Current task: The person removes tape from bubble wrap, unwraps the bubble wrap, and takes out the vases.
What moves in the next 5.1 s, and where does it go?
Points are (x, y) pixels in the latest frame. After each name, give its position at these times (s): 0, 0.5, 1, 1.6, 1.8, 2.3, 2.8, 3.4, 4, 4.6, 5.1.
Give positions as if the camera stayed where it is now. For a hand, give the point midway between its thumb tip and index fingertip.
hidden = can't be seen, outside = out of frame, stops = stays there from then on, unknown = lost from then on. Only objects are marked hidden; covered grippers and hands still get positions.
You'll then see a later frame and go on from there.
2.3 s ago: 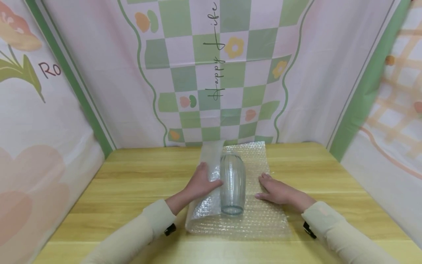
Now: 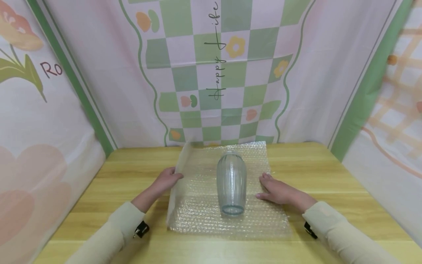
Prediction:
left hand: (191, 172) (182, 178) (179, 185) (177, 187) (177, 188) (174, 186) (177, 182) (179, 184) (181, 187) unknown

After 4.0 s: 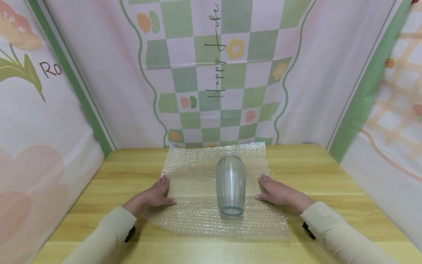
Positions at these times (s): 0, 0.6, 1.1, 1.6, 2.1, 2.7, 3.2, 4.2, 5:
right hand: (267, 186) (266, 187) (267, 186) (264, 172) (255, 163) (246, 163) (240, 166) stops

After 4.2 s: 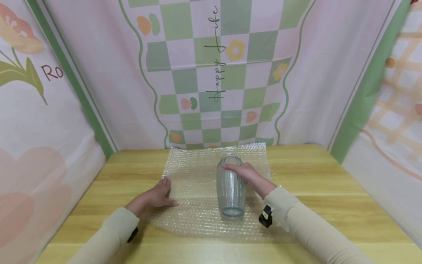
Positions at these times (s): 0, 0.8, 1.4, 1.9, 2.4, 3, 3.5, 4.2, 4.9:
ribbed glass vase: (231, 186) (232, 186) (238, 174) (247, 160) (254, 150) (264, 140) (269, 136) (283, 137) (307, 140)
right hand: (236, 169) (238, 167) (248, 157) (256, 142) (268, 131) (275, 126) (279, 125) (291, 127) (318, 128)

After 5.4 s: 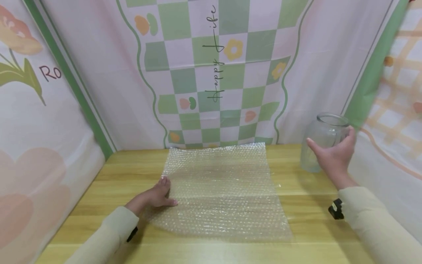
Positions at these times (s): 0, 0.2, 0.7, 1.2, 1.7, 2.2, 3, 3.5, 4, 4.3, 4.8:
ribbed glass vase: (322, 143) (328, 144) (335, 150) (335, 154) stops
right hand: (336, 130) (340, 132) (347, 137) (346, 141) (345, 142) (347, 143) (348, 145) (348, 145) (347, 145) (349, 143) (358, 134)

